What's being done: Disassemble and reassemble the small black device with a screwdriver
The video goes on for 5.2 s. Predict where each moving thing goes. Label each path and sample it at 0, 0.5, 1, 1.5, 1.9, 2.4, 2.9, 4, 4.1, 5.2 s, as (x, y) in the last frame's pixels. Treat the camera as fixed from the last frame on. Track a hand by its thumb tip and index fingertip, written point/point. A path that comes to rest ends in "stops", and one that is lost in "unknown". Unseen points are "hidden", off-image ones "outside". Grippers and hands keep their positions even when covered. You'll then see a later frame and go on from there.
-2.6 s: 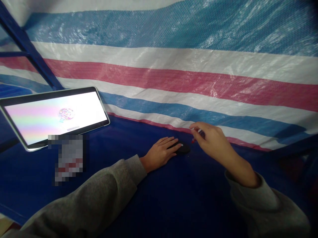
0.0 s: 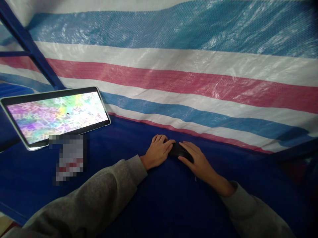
black mouse top shell: (179, 149) (178, 151) (178, 145) (175, 140) (178, 143) (174, 137) stops
small orange and green circuit board: hidden hidden hidden (174, 154) (175, 155) (178, 149) (181, 146) stops
left hand: (172, 145)/(175, 143) (175, 162)/(179, 142) (176, 152)/(177, 140) (168, 140)/(170, 130) (171, 149)/(173, 143) (174, 151)/(177, 146) (177, 148)/(180, 142) (176, 150)/(182, 141) (177, 151)/(182, 140) (178, 151)/(180, 139)
right hand: (179, 157)/(178, 143) (179, 159)/(179, 146) (183, 151)/(180, 141) (185, 146)/(181, 137) (186, 146)/(182, 139) (183, 152)/(181, 144) (183, 151)/(184, 141) (186, 150)/(184, 142) (186, 150)/(184, 144) (185, 151)/(189, 139)

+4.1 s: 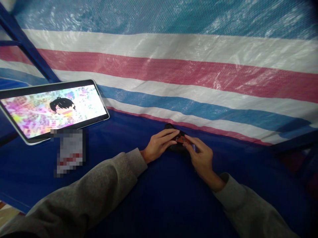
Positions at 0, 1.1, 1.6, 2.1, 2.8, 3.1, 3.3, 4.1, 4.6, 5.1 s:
black mouse top shell: (172, 128) (172, 128) (172, 128) (172, 128) (172, 128) (176, 133) (176, 134) (179, 138) (179, 142) (178, 144)
small orange and green circuit board: (181, 139) (182, 138) (180, 139) (178, 140) (176, 145) (176, 147) (176, 147) hidden hidden hidden
left hand: (176, 143)/(181, 132) (177, 143)/(180, 131) (178, 144)/(179, 133) (179, 147)/(179, 133) (174, 146)/(172, 141) (175, 147)/(172, 141) (174, 148)/(172, 143) (179, 149)/(177, 130) (175, 154)/(178, 129) (174, 154)/(178, 130)
right hand: (186, 142)/(184, 137) (184, 143)/(189, 132) (185, 143)/(183, 137) (185, 142)/(186, 152) (192, 141)/(187, 148) (188, 140)/(185, 137) (185, 140)/(182, 139) (184, 150)/(183, 128) (182, 150)/(176, 136) (180, 151)/(175, 138)

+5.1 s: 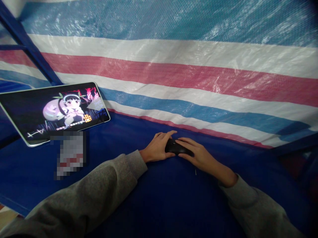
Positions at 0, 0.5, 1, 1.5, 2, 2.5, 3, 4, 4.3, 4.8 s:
black computer mouse body: (178, 149) (178, 149) (178, 149) (178, 149) (178, 149) (178, 146) (179, 144) stops
small screwdriver with clear and red handle: (196, 171) (196, 171) (196, 171) (196, 171) (196, 171) (196, 171) (196, 171) (196, 157) (197, 148) (202, 134)
left hand: (174, 157)/(178, 133) (175, 157)/(177, 134) (174, 156)/(176, 136) (175, 157)/(177, 138) (175, 156)/(177, 136) (177, 153)/(175, 134) (179, 152)/(180, 137) (176, 149)/(181, 139) stops
right hand: (180, 154)/(175, 141) (180, 154)/(175, 141) (181, 154)/(176, 140) (180, 154)/(176, 141) (180, 154)/(176, 140) (186, 152)/(177, 138) (184, 144)/(181, 137) (191, 143)/(194, 139) (196, 137)/(196, 134) (202, 125)/(206, 123)

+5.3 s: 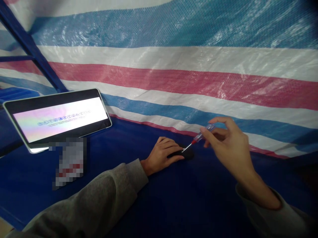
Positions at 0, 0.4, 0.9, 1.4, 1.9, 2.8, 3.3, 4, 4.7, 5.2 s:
small screwdriver with clear and red handle: (198, 138) (196, 140) (198, 146) (200, 149) (200, 149) (199, 150) (209, 144) (207, 143) (205, 142) (208, 144)
left hand: (184, 159)/(184, 150) (182, 157)/(181, 154) (182, 156)/(180, 154) (182, 157)/(178, 154) (180, 155)/(178, 154) (178, 151)/(175, 150) (182, 157)/(183, 148) (182, 161)/(186, 151) (181, 160)/(186, 151) (182, 161)/(188, 152)
right hand: (201, 129)/(208, 124) (197, 133)/(206, 128) (199, 140)/(209, 134) (198, 141)/(207, 134) (199, 142)/(208, 135) (196, 145)/(195, 135) (206, 137)/(208, 125) (200, 137)/(201, 129) stops

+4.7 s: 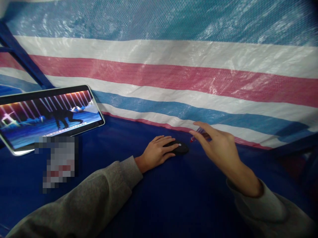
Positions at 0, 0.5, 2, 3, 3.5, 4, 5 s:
left hand: (175, 155)/(180, 146) (176, 156)/(182, 147) (176, 155)/(181, 147) (175, 155)/(181, 145) (177, 159)/(181, 146) (177, 160)/(177, 137) (176, 160)/(177, 137)
right hand: (192, 132)/(194, 123) (193, 132)/(192, 123) (194, 132)/(192, 124) (195, 131)/(194, 122) (193, 133)/(192, 120) (190, 135)/(190, 129) (195, 133)/(194, 130)

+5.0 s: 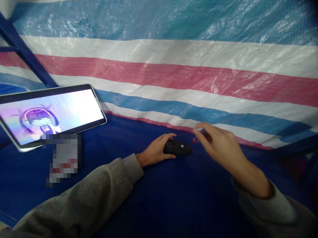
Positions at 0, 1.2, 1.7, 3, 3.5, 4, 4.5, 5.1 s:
small screwdriver with clear and red handle: (197, 137) (190, 139) (189, 138) (201, 135) (197, 136) stops
left hand: (177, 159)/(177, 136) (175, 149)/(176, 146) (173, 147)/(175, 145) (178, 158)/(182, 145) stops

